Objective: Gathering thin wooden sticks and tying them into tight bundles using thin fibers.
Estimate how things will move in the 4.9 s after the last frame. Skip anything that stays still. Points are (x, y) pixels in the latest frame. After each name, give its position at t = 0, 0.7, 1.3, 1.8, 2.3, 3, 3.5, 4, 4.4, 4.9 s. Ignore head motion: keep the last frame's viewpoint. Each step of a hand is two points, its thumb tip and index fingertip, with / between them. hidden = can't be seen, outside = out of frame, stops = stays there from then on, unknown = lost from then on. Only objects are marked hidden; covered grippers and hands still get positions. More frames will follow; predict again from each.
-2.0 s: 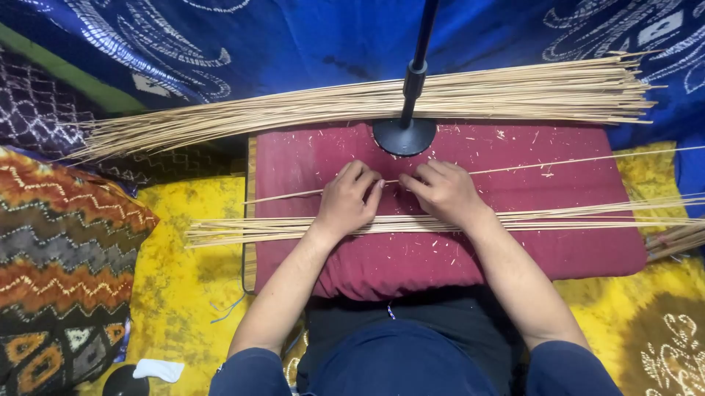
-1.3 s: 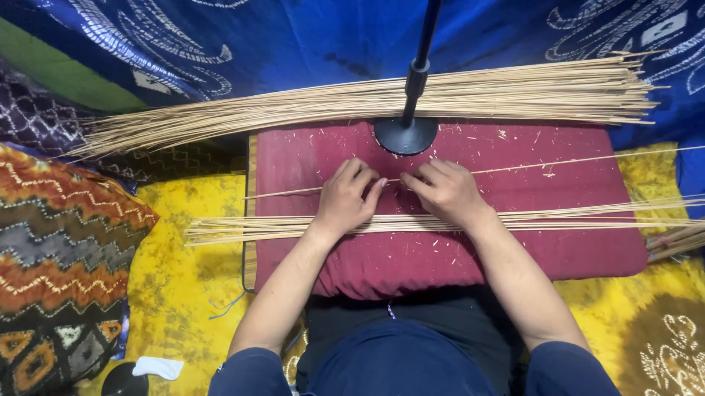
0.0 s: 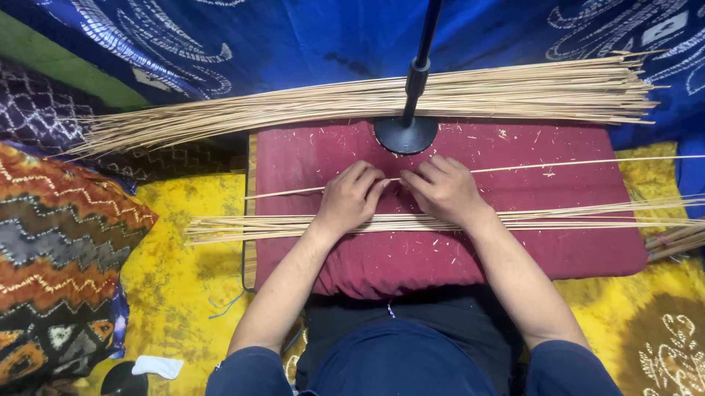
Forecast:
single thin wooden stick: (476, 171) (483, 170) (479, 175) (480, 177) (479, 175) (481, 174) (448, 174) (436, 182) (408, 168) (390, 144)
left hand: (385, 182)/(383, 179) (382, 181)/(359, 184) (384, 187)/(364, 191) (384, 188)/(365, 194) (384, 190)/(365, 195) (393, 189)/(384, 181) (372, 179)/(371, 179) (368, 192)/(377, 188) (327, 177)/(329, 181) (305, 161)/(304, 170)
right hand: (409, 175)/(407, 174) (420, 173)/(426, 179) (417, 188)/(418, 186) (413, 189)/(419, 191) (414, 189)/(417, 190) (414, 186)/(416, 184) (421, 178)/(414, 175) (411, 191)/(419, 192) (441, 170)/(447, 173) (483, 154)/(479, 153)

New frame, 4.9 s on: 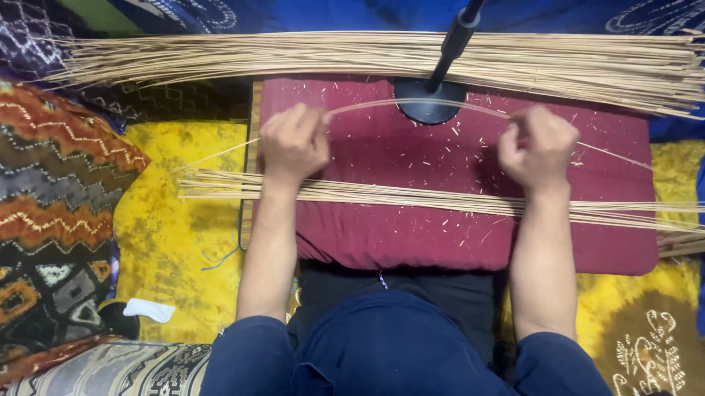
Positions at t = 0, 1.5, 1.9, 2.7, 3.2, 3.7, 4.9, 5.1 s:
single thin wooden stick: (419, 100) (363, 111) (317, 139) (317, 148) (319, 153) (321, 159) (426, 125) (409, 91)
left hand: (323, 109)/(321, 119) (286, 128)/(278, 130) (363, 141)/(347, 147) (384, 151)/(374, 153) (396, 160)/(385, 165) (393, 157)/(386, 163) (360, 139)/(357, 142) (311, 112)/(310, 121)
right hand: (517, 123)/(513, 121) (596, 119)/(592, 112) (497, 128)/(496, 126) (468, 135)/(460, 135) (440, 166)/(435, 158) (437, 159)/(441, 155) (487, 133)/(500, 140) (519, 116)/(519, 114)

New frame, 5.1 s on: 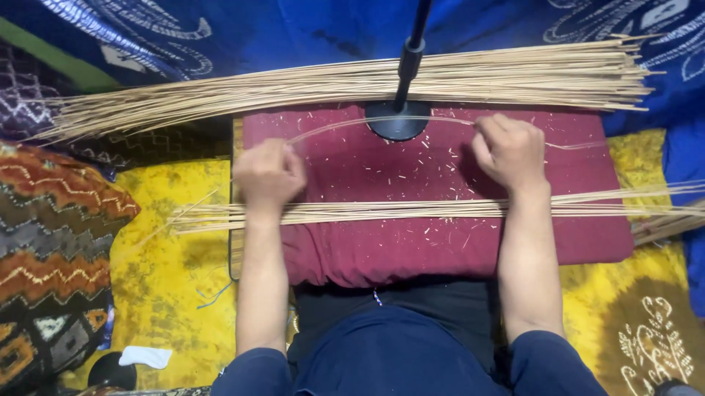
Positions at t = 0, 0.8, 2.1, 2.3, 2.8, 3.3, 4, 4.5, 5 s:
single thin wooden stick: (374, 119) (319, 137) (220, 144) (223, 142) (297, 169) (351, 162) (401, 192) hidden hidden
small bundle of wooden sticks: (441, 209) (441, 209) (441, 209) (441, 209) (441, 209) (441, 209) (441, 209) (409, 207) (415, 208)
left hand: (286, 147)/(286, 155) (303, 139)/(298, 148) (359, 156)/(359, 154) (365, 158)/(361, 156) (362, 174)/(372, 167) (333, 173)/(342, 165) (295, 204)/(297, 199) (329, 208)/(329, 211) (305, 214)/(303, 220)
right hand: (480, 130)/(479, 128) (462, 139)/(439, 134) (419, 149)/(428, 126) (419, 152)/(415, 154) (421, 157)/(410, 161) (476, 139)/(462, 139) (520, 192)/(508, 183) (456, 205)/(443, 195) (460, 201)/(445, 198)

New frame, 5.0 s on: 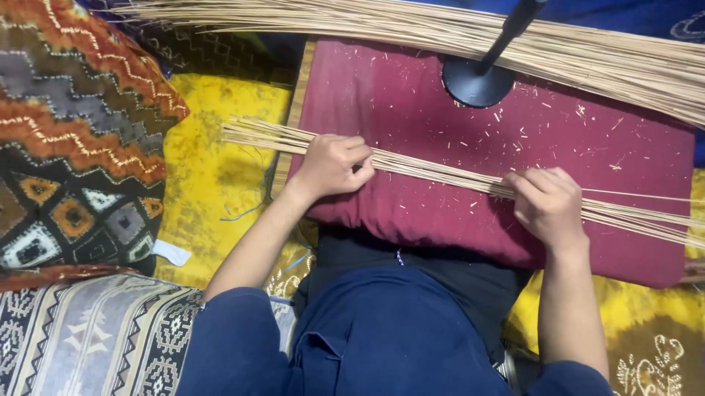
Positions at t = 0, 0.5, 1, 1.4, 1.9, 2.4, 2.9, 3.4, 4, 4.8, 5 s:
small bundle of wooden sticks: (469, 180) (465, 180) (470, 183) (482, 185) (488, 182) (489, 182) (491, 181) (490, 182) (485, 179) (485, 182) (484, 176)
left hand: (363, 156)/(360, 162) (411, 172)/(406, 175) (386, 169)/(387, 171) (409, 179)/(410, 178) (397, 164)/(395, 164) (415, 170)/(411, 168) (412, 164)/(419, 162) (417, 161)/(417, 161) (408, 172)/(412, 154) (407, 171)/(389, 160) (406, 168)/(384, 157)
right hand: (524, 183)/(510, 176) (487, 184)/(473, 184) (492, 177)/(481, 180) (483, 181)/(476, 184) (501, 172)/(492, 178) (493, 175)/(484, 179) (493, 174)/(485, 179) (488, 176)/(480, 179) (471, 185)/(470, 172) (480, 180)/(470, 169) (487, 176)/(481, 164)

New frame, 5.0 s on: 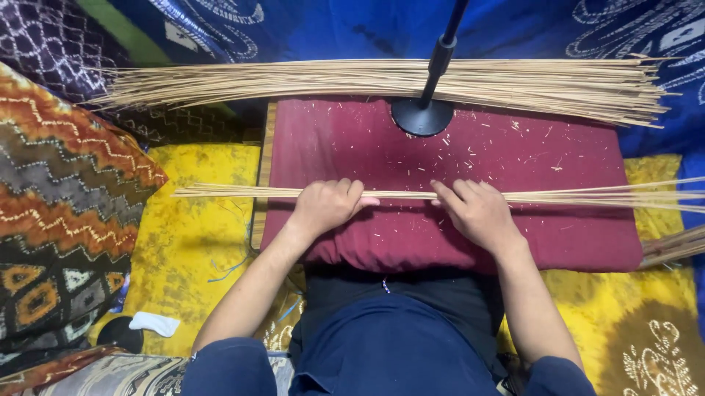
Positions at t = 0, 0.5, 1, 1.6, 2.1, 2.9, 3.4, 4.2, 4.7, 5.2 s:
small bundle of wooden sticks: (445, 196) (463, 197) (457, 198) (439, 205) (425, 199) (429, 198) (431, 199) (448, 197) (435, 198) (435, 206)
thin yellowish tying fiber: hidden hidden hidden hidden hidden hidden hidden hidden (236, 212) (207, 189)
left hand: (371, 200)/(350, 194) (309, 201)/(288, 190) (203, 169)/(217, 193) (193, 166)/(217, 164) (208, 168)/(222, 196) (260, 215)/(229, 203) (234, 208)/(221, 183) (242, 220)/(237, 225) (231, 220)/(235, 215) (203, 225)/(206, 218)
right hand: (443, 196)/(436, 186) (476, 195)/(468, 192) (463, 197)/(459, 194) (434, 208)/(438, 201) (411, 204)/(421, 202) (412, 200)/(421, 202) (416, 201)/(422, 204) (413, 202)/(416, 198) (390, 222)/(376, 204) (315, 228)/(283, 212)

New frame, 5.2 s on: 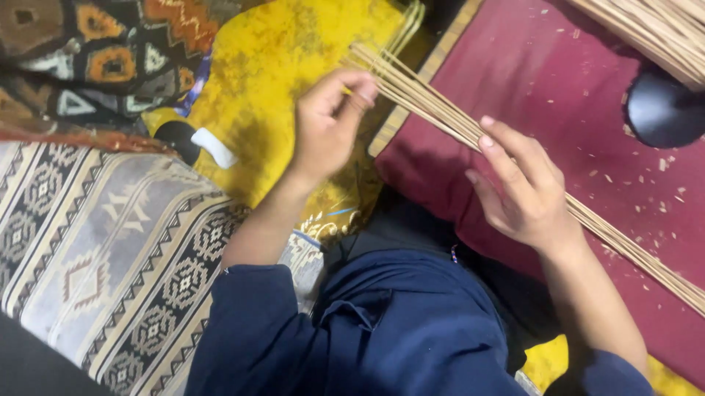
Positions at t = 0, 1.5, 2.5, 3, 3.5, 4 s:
thin yellowish tying fiber: (394, 46) (552, 121) stops
left hand: (371, 90)/(377, 84) (500, 54)/(498, 47) (519, 134)/(523, 135) (515, 134)/(519, 135) (519, 134)/(525, 133) (622, 184)/(632, 178)
right hand: (476, 168)/(482, 136) outside outside outside outside outside

